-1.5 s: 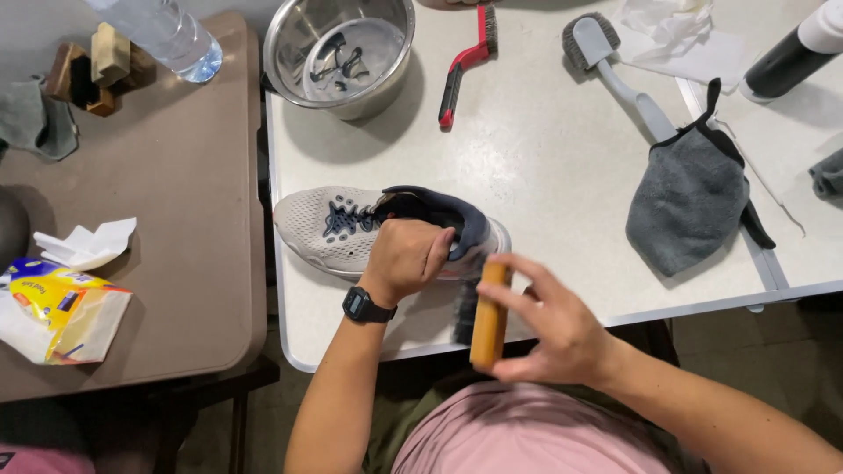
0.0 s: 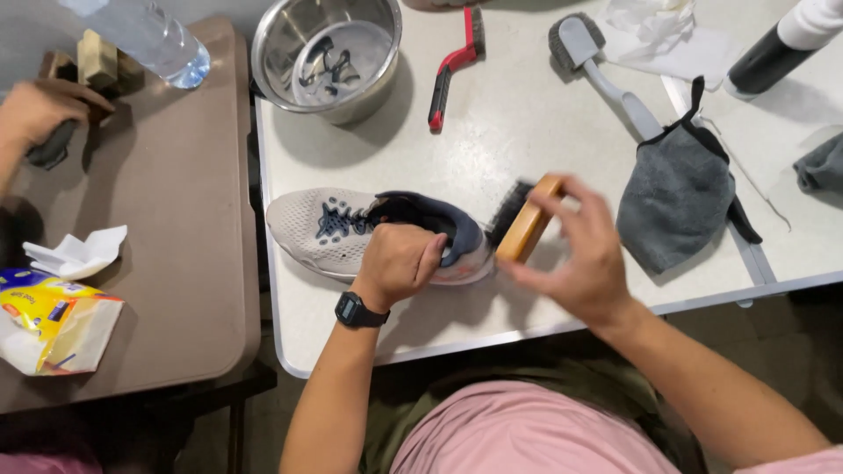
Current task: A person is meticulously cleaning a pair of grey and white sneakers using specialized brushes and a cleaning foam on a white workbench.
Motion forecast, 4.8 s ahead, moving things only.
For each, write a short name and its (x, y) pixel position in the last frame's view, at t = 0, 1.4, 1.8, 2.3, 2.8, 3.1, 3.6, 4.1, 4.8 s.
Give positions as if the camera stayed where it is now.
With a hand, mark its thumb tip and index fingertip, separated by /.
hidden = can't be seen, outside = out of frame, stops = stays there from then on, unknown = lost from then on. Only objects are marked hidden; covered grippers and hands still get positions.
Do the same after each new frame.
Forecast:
wooden brush with black bristles: (524, 220) (519, 223) (526, 215) (502, 257) (498, 284) (500, 275) (498, 280) (505, 258) (483, 326)
right hand: (501, 259)/(532, 196) (506, 270)/(522, 200) (500, 256)/(528, 193) (489, 308)/(496, 235) (488, 338)/(486, 261) (491, 325)/(490, 254) (503, 328)/(497, 266) (496, 304)/(509, 241) (483, 382)/(477, 317)

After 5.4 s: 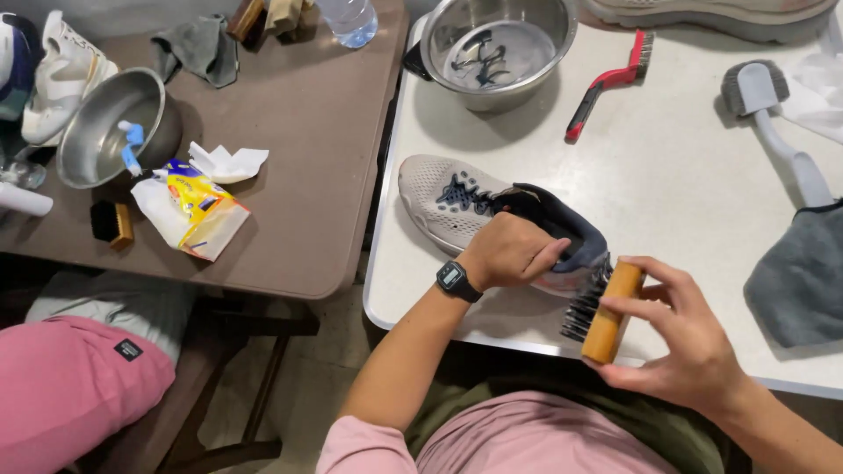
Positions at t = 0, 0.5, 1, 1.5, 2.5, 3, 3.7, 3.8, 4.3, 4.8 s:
wooden brush with black bristles: (605, 309) (635, 271) (656, 248) (580, 340) (606, 297) (601, 303) (588, 325) (668, 245) (577, 338) (674, 250)
right hand: (594, 361)/(606, 298) (608, 310)/(647, 252) (626, 281)/(667, 235) (570, 390)/(583, 332) (581, 340)/(610, 282) (586, 353)/(601, 287) (562, 365)/(582, 312) (624, 274)/(678, 232) (548, 382)/(570, 326) (624, 274)/(685, 244)

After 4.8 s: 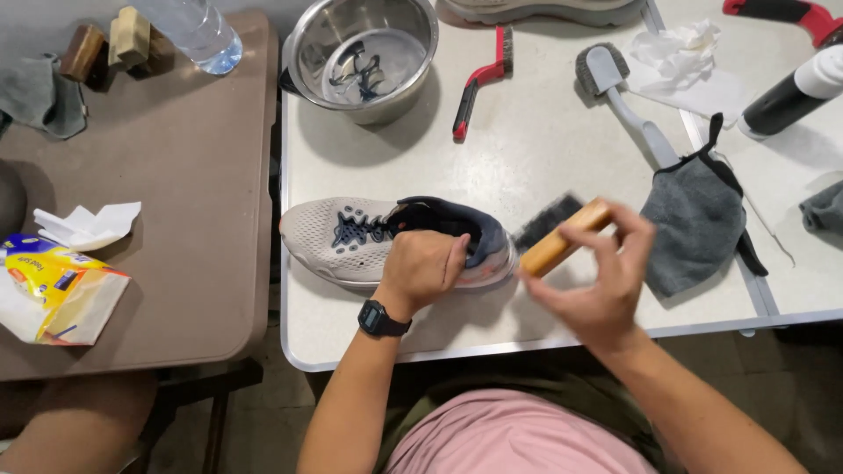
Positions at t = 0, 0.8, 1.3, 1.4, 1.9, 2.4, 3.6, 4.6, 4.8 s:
grey mesh sneaker with navy collar: (395, 244) (399, 239) (401, 231) (401, 233) (401, 234) (399, 234) (408, 234) stops
wooden brush with black bristles: (560, 234) (498, 317) (519, 300) (515, 304) (510, 313) (525, 256) (519, 296) (469, 252) (481, 310)
left hand: (467, 237)/(444, 270) (465, 243)/(441, 275) (465, 253)/(435, 277) (465, 257)/(433, 279) (465, 254)/(434, 278) (465, 254)/(435, 280) (442, 281)/(426, 287) (395, 279)/(408, 250) (395, 278)/(408, 250)
right hand: (524, 265)/(567, 227) (487, 364)/(488, 315) (516, 326)/(512, 322) (521, 335)/(519, 327) (516, 348)/(508, 340) (516, 288)/(515, 261) (519, 354)/(521, 280) (474, 303)/(458, 246) (504, 380)/(478, 296)

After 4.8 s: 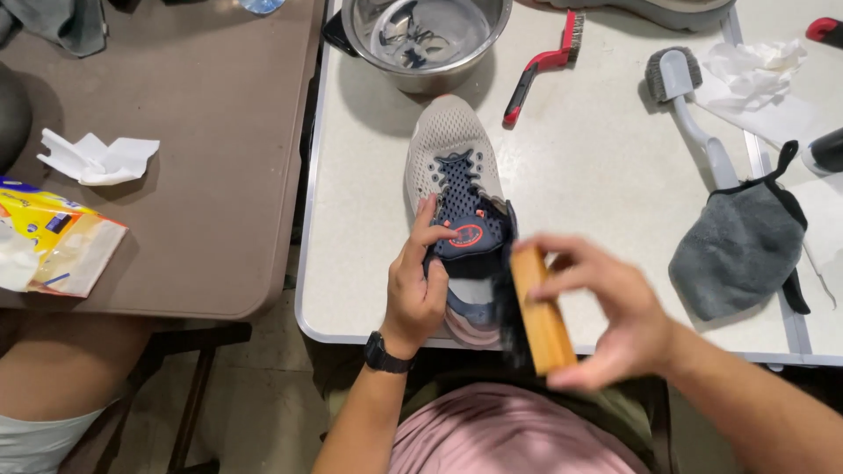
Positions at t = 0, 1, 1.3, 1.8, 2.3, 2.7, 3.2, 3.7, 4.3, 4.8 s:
grey mesh sneaker with navy collar: (458, 220) (437, 223) (440, 224) (436, 224) (436, 220) (431, 218) (433, 220) (439, 226) stops
wooden brush with black bristles: (536, 311) (594, 269) (603, 267) (557, 298) (523, 328) (523, 316) (507, 320) (589, 253) (569, 296) (619, 251)
left hand: (435, 262)/(455, 235) (453, 286)/(460, 275) (454, 285)/(461, 277) (452, 282)/(461, 274) (456, 281)/(461, 274) (453, 282)/(460, 275) (459, 286)/(460, 278) (456, 283)/(463, 281) (455, 285)/(464, 277) (451, 286)/(463, 271)
right hand: (553, 387)/(536, 296) (544, 298)/(589, 265) (549, 291)/(596, 257) (512, 336)/(540, 280) (479, 368)/(489, 320) (478, 352)/(484, 310) (462, 370)/(471, 327) (545, 278)/(566, 260) (527, 335)/(554, 320) (564, 272)/(590, 266)

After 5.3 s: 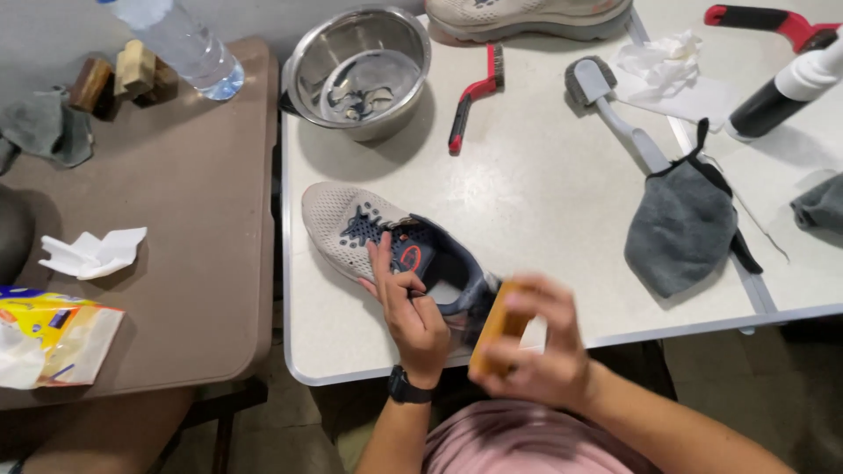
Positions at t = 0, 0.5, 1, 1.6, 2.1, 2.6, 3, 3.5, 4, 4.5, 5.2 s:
grey mesh sneaker with navy collar: (396, 255) (404, 255) (398, 257) (387, 259) (388, 255) (391, 254) (399, 254) (400, 246) (410, 247) (411, 246) (418, 244)
wooden brush with black bristles: (497, 329) (567, 260) (560, 264) (560, 264) (560, 264) (560, 264) (560, 264) (560, 264) (560, 264) (560, 264) (500, 272)
grey microfiber mitt with black trim: (680, 225) (680, 225) (617, 252) (452, 279) (456, 277) (436, 278) (506, 240) (448, 289) (599, 170) (603, 208) (603, 208)
left hand: (418, 309)/(425, 300) (415, 309)/(427, 300) (417, 305)/(425, 297) (422, 291)/(427, 300) (419, 293)/(425, 297) (420, 293)/(424, 298) (419, 292)/(429, 290) (417, 288)/(424, 289) (414, 298)/(419, 292) (406, 294)/(409, 291) (404, 291)/(407, 293)
right hand: (473, 375)/(489, 346) (555, 296)/(565, 273) (627, 248)/(641, 212) (433, 304)/(462, 301) (444, 361)/(433, 307) (425, 294)/(466, 295) (583, 200)/(493, 217) (419, 315)/(466, 292) (677, 138)/(612, 127) (576, 294)/(589, 215) (502, 323)/(497, 240)

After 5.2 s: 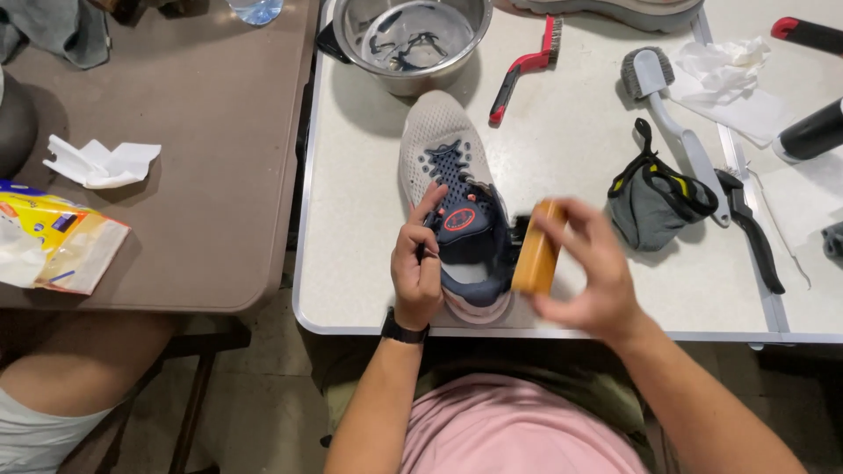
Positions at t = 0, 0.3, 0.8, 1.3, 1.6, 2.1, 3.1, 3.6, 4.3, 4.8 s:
grey mesh sneaker with navy collar: (454, 207) (467, 212) (471, 214) (470, 213) (468, 213) (470, 214) (471, 210) stops
wooden brush with black bristles: (535, 248) (518, 253) (502, 327) (548, 212) (526, 222) (520, 244) (569, 217) (532, 325) (529, 244) (528, 298)
left hand: (431, 253)/(435, 254) (426, 250)/(428, 256) (433, 254)/(432, 258) (435, 256)/(437, 257) (438, 255)/(439, 257) (437, 255)/(436, 257) (504, 337)/(458, 245) (515, 324)/(469, 259) (503, 315)/(466, 260) (504, 318)/(464, 258)
right hand: (522, 300)/(537, 215) (508, 300)/(518, 229) (503, 391)/(480, 312) (531, 262)/(539, 186) (516, 275)/(504, 206) (519, 300)/(498, 235) (568, 268)/(580, 196) (548, 388)/(511, 309) (538, 293)/(511, 231) (541, 357)/(505, 283)

